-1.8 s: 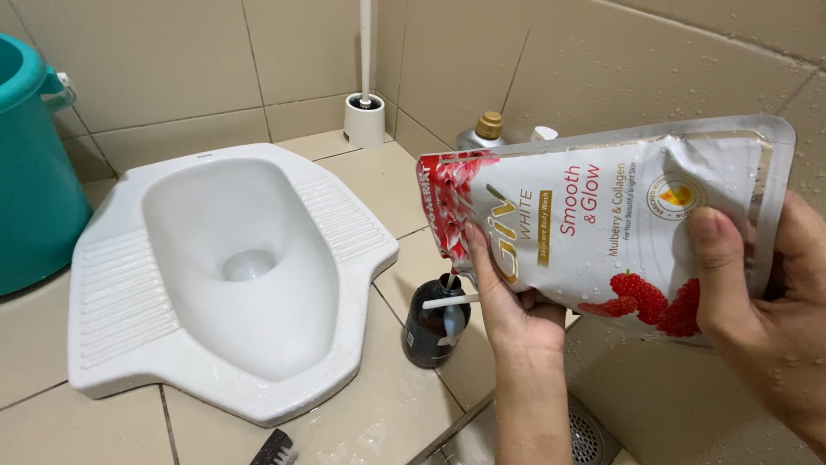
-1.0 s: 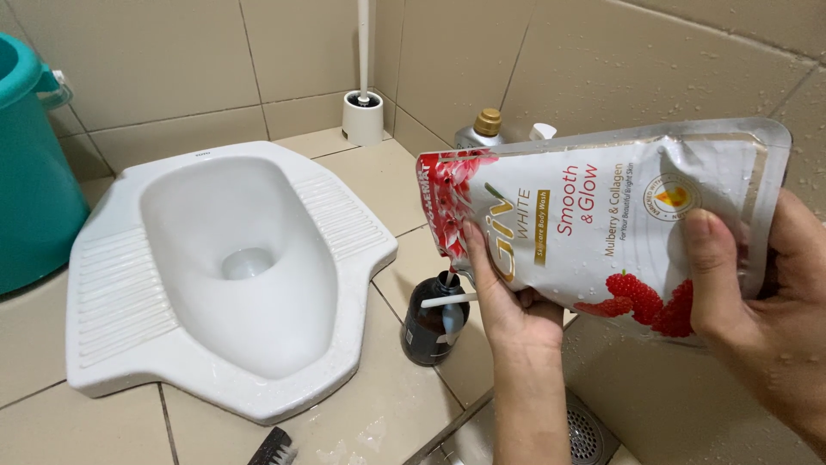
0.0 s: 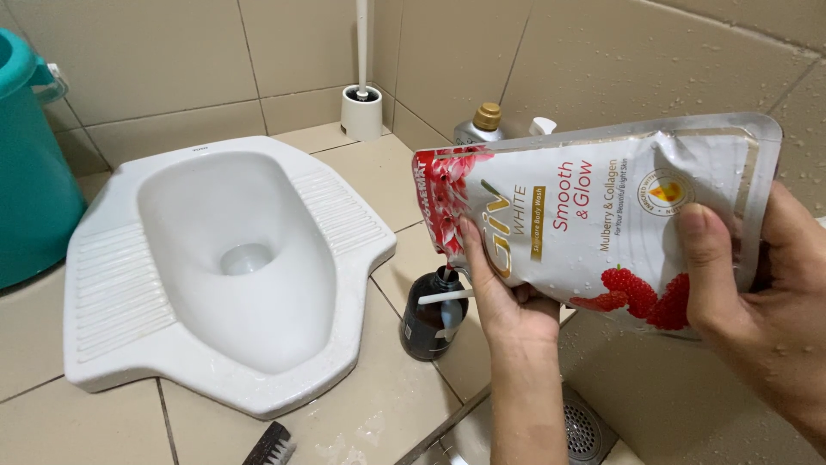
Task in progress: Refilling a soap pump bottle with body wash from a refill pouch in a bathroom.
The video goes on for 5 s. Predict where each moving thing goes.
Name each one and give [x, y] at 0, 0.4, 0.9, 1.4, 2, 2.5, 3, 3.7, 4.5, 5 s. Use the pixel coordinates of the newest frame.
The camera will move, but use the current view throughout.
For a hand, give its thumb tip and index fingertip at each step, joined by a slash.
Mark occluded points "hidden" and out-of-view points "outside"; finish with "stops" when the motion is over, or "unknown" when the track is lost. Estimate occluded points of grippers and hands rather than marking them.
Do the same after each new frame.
left hand: [460, 229]/[499, 215] [459, 228]/[500, 212] [459, 228]/[502, 218] [460, 229]/[499, 221] [456, 230]/[495, 214] [453, 232]/[495, 207] [451, 235]/[488, 217] [455, 238]/[482, 223] [458, 236]/[495, 213] [455, 242]/[495, 223]
right hand: [687, 214]/[685, 192] [684, 215]/[685, 191] [686, 215]/[682, 194] [682, 214]/[679, 197] [685, 215]/[683, 192] [692, 219]/[697, 200] [688, 206]/[693, 204] [662, 222]/[656, 200] [708, 225]/[696, 303] [699, 227]/[671, 256]

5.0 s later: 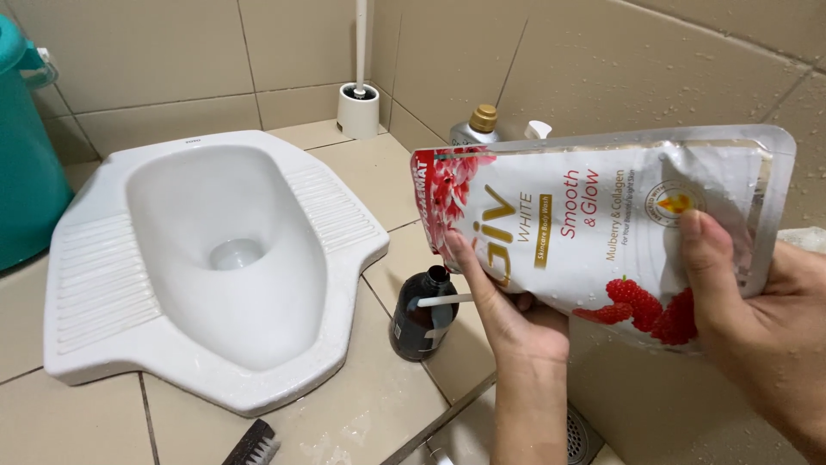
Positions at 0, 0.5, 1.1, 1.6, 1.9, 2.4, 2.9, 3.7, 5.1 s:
left hand: [450, 246]/[489, 229] [480, 231]/[501, 216] [474, 230]/[497, 214] [472, 230]/[497, 214] [473, 230]/[494, 213] [475, 230]/[498, 212] [473, 230]/[497, 212] [472, 228]/[494, 210] [469, 220]/[498, 210]
right hand: [693, 239]/[664, 267] [680, 229]/[654, 246] [672, 225]/[653, 243] [670, 230]/[653, 244] [664, 233]/[651, 253] [664, 243]/[646, 258] [649, 247]/[638, 257] [645, 252]/[647, 290] [680, 214]/[666, 217]

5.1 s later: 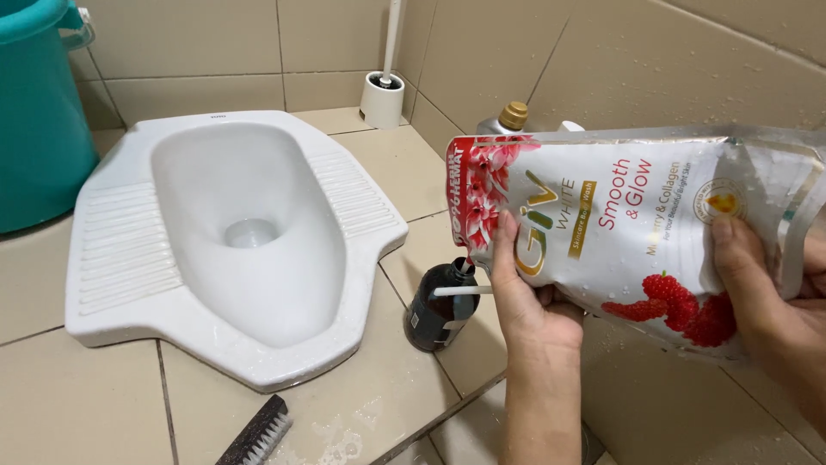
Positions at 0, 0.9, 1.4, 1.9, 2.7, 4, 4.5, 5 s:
left hand: [502, 219]/[527, 211] [494, 219]/[519, 206] [497, 221]/[515, 209] [481, 223]/[516, 214] [500, 221]/[523, 215] [489, 222]/[521, 205] [488, 221]/[520, 216] [514, 220]/[526, 211]
right hand: [722, 229]/[704, 231] [704, 236]/[684, 249] [709, 236]/[686, 250] [710, 241]/[687, 252] [722, 230]/[703, 235] [702, 244]/[684, 250] [724, 240]/[696, 248] [722, 231]/[705, 240]

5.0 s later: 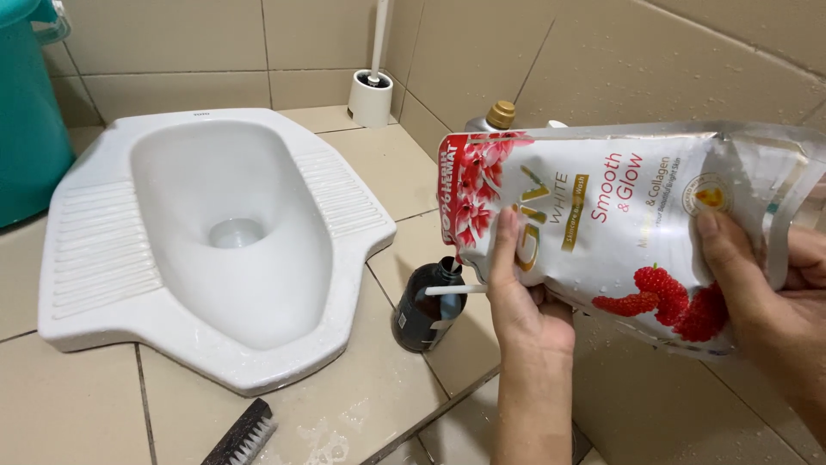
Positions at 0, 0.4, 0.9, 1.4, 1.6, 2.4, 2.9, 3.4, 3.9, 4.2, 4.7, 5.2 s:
white and red body wash refill pouch: [627, 227] [622, 229] [616, 232] [621, 225] [622, 222] [623, 224] [623, 225] [620, 225] [620, 225] [618, 224] [605, 220] [606, 220]
left hand: [503, 219]/[515, 210] [486, 223]/[513, 210] [471, 227]/[505, 217] [502, 229]/[520, 222] [504, 224]/[524, 215] [495, 226]/[519, 206] [496, 225]/[515, 206] [489, 227]/[517, 202] [491, 226]/[519, 205] [488, 227]/[514, 205] [488, 228]/[516, 206] [478, 226]/[512, 197]
right hand: [705, 229]/[689, 238] [696, 238]/[678, 248] [686, 234]/[667, 240] [709, 221]/[688, 221] [712, 214]/[692, 218] [710, 225]/[692, 231] [710, 229]/[693, 231] [703, 235]/[688, 240] [698, 230]/[683, 239] [699, 230]/[681, 233] [678, 228]/[665, 232] [689, 232]/[681, 239]

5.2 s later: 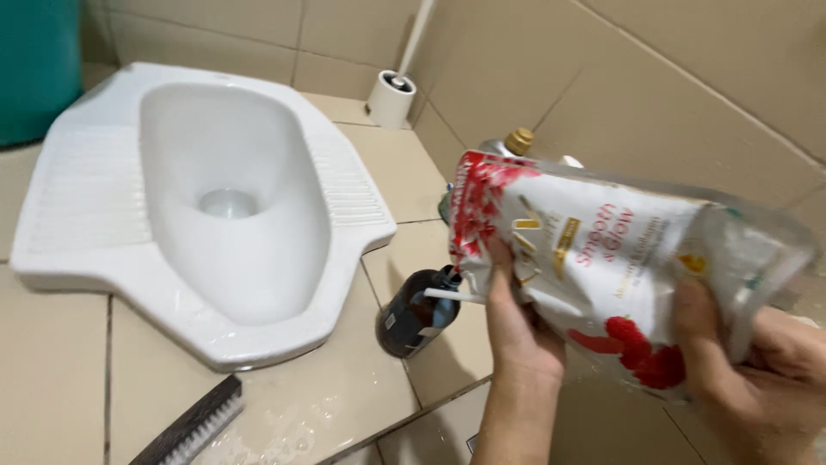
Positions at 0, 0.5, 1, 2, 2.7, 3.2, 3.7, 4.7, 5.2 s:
white and red body wash refill pouch: [614, 267] [602, 281] [605, 266] [601, 275] [594, 279] [601, 280] [599, 279] [626, 266] [613, 269]
left hand: [490, 245]/[527, 226] [488, 253]/[514, 247] [515, 253]/[525, 252] [501, 253]/[522, 238] [500, 257]/[514, 238] [498, 254]/[518, 239] [497, 252]/[523, 241] [552, 263]/[540, 256] [533, 255]/[545, 244]
right hand: [692, 296]/[682, 301] [704, 299]/[711, 349] [706, 284]/[691, 286] [699, 294]/[692, 321] [693, 298]/[701, 356] [694, 295]/[700, 354] [690, 297]/[696, 344] [734, 276]/[719, 287] [715, 281]/[704, 282]

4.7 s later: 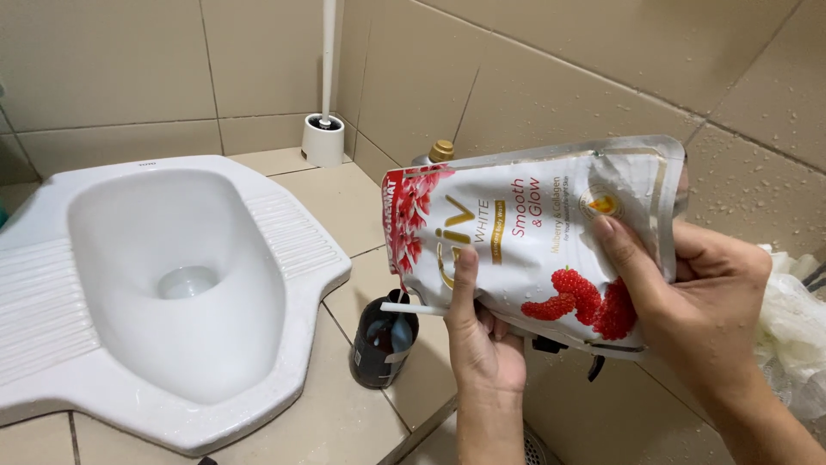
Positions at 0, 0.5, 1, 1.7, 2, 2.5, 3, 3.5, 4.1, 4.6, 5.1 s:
white and red body wash refill pouch: [534, 244] [525, 251] [525, 252] [519, 258] stops
left hand: [470, 262]/[474, 253] [456, 258]/[473, 242] [452, 259]/[473, 240] [453, 273]/[465, 243] [444, 264]/[466, 243] stops
right hand: [609, 231]/[605, 243] [596, 239]/[592, 242] [592, 241]/[591, 245] [573, 255]/[575, 255] [573, 256]/[576, 254] [573, 256]/[577, 263] [571, 253]/[589, 293] [574, 252]/[597, 299] stops

